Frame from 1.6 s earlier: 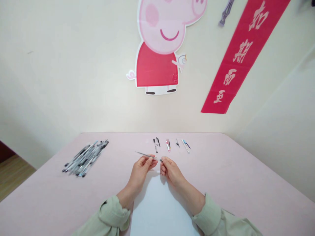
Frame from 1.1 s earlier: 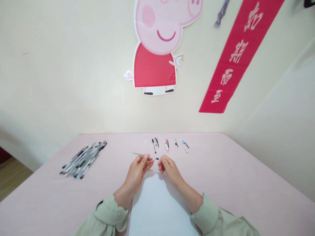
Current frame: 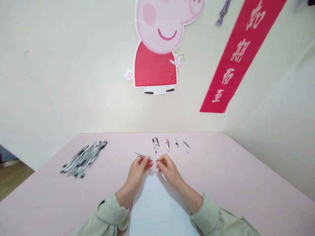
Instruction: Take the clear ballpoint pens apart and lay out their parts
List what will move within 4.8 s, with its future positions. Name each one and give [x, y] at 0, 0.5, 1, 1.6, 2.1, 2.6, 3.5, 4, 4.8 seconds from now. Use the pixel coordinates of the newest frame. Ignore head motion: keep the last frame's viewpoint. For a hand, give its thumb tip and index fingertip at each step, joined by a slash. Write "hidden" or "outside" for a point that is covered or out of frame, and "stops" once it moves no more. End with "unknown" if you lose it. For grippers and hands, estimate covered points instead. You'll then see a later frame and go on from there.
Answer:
clear pen barrel: [143, 156] [142, 156] [143, 156] [140, 156] [145, 155] [130, 149] [144, 143] [143, 140] hidden
black ink refill: hidden hidden hidden hidden [150, 159] [146, 158] [145, 148] [144, 143] [144, 143]
small black pen end cap: [157, 161] [157, 161] [157, 161] [159, 160] [159, 170] [164, 173] hidden hidden hidden
left hand: [150, 156]/[149, 159] [149, 156]/[149, 159] [149, 156]/[149, 159] [147, 155]/[147, 159] [149, 156]/[150, 157] [132, 148]/[135, 149] [145, 147]/[146, 151] [144, 144]/[144, 149] [140, 150]/[138, 146]
right hand: [157, 161]/[159, 164] [158, 159]/[158, 165] [157, 163]/[159, 163] [158, 162]/[160, 162] [156, 162]/[155, 164] [156, 165]/[156, 167] [155, 170]/[154, 172] [155, 173]/[154, 173] [148, 145]/[145, 146]

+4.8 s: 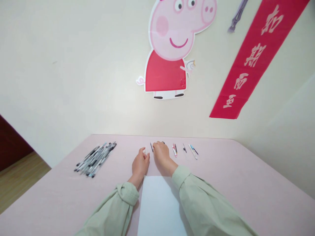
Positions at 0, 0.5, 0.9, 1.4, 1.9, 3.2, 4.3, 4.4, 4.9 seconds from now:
left hand: [148, 154]/[146, 149] [150, 154]/[148, 150] [154, 148]/[151, 146] [155, 150]/[152, 147] [156, 149]/[154, 142] [150, 149]/[151, 147] [130, 148]/[131, 148] [120, 148]/[119, 147] [105, 153]/[101, 153]
right hand: [155, 149]/[153, 149] [159, 158]/[158, 158] [159, 163]/[156, 163] [158, 164]/[156, 160] [163, 158]/[159, 156] [162, 159]/[159, 158] [159, 161]/[157, 163] stops

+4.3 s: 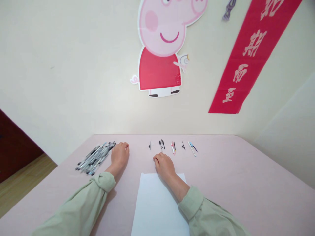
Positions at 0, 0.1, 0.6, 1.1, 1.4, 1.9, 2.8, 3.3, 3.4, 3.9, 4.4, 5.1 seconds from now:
clear pen barrel: hidden hidden hidden hidden [105, 150] [151, 154] [151, 175] [154, 177] [154, 177] [151, 170] [148, 164] [140, 154]
small black pen end cap: hidden hidden hidden hidden hidden hidden [147, 190] [151, 192] [151, 193] [149, 185] [154, 173] [150, 158]
left hand: [128, 147]/[129, 147] [117, 147]/[117, 147] [104, 153]/[101, 153] [105, 153]/[103, 152] [104, 152]/[104, 153] [153, 155]/[154, 158] [157, 158]/[155, 168] [159, 159]/[160, 169] [159, 159]/[160, 170] [155, 157]/[158, 161] [143, 150]/[149, 156] [142, 151]/[145, 155]
right hand: [156, 159]/[154, 161] [156, 160]/[154, 161] [157, 160]/[154, 163] [157, 160]/[154, 162] [157, 160]/[154, 163] [157, 150]/[155, 153] [153, 154]/[147, 160] [157, 151]/[152, 163] [157, 151]/[152, 161] [158, 151]/[157, 152] [154, 154]/[154, 157] [152, 158]/[150, 165]

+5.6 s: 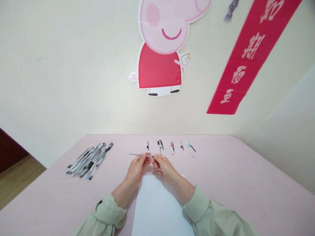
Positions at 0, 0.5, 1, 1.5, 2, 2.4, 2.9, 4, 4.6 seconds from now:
right hand: [153, 154]/[153, 162] [151, 156]/[153, 161] [152, 157]/[152, 162] [151, 156]/[152, 163] [150, 161]/[151, 164] [152, 159]/[153, 162] [152, 159]/[153, 162] stops

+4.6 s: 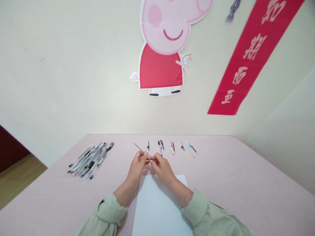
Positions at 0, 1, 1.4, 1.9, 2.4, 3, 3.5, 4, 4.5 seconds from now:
clear pen barrel: [141, 150] [135, 151] [129, 150] [145, 154] [149, 158] [148, 157] [140, 139] [134, 137] [139, 149]
black ink refill: hidden [140, 154] [133, 153] [145, 154] [150, 160] [149, 159] [139, 141] [134, 139] [144, 156]
small black pen end cap: [152, 161] [152, 159] [154, 158] hidden hidden hidden hidden [139, 148] [139, 148]
left hand: [148, 154]/[148, 155] [140, 150]/[142, 153] [136, 150]/[137, 153] [152, 158]/[150, 160] [157, 163]/[155, 163] [157, 162]/[155, 165] [145, 144]/[143, 142] [141, 140]/[139, 139] [147, 154]/[147, 157]
right hand: [151, 162]/[152, 164] [152, 161]/[153, 163] [154, 160]/[155, 162] [152, 162]/[150, 164] [162, 150]/[156, 154] [155, 154]/[150, 154] [153, 158]/[150, 159] [153, 158]/[150, 159] [150, 161]/[151, 166]

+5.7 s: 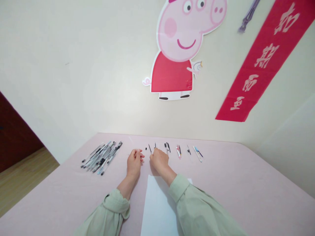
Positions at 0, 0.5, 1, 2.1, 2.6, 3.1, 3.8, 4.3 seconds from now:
clear pen barrel: [133, 145] [147, 154] [166, 166] [145, 151] hidden hidden hidden hidden
clear ballpoint pen with black end: hidden hidden hidden hidden [117, 149] [138, 157] [163, 184] [164, 187]
left hand: [140, 150]/[142, 152] [150, 153]/[151, 157] [168, 168]/[169, 170] [145, 151]/[144, 149] [121, 155]/[120, 154] [139, 158]/[137, 161] [170, 163]/[167, 173] [171, 165]/[172, 175]
right hand: [154, 154]/[153, 154] [159, 156]/[157, 157] [172, 152]/[172, 157] [162, 168]/[159, 170] [162, 168]/[159, 171] [162, 164]/[159, 168] [167, 159]/[163, 168] [169, 157]/[164, 166]

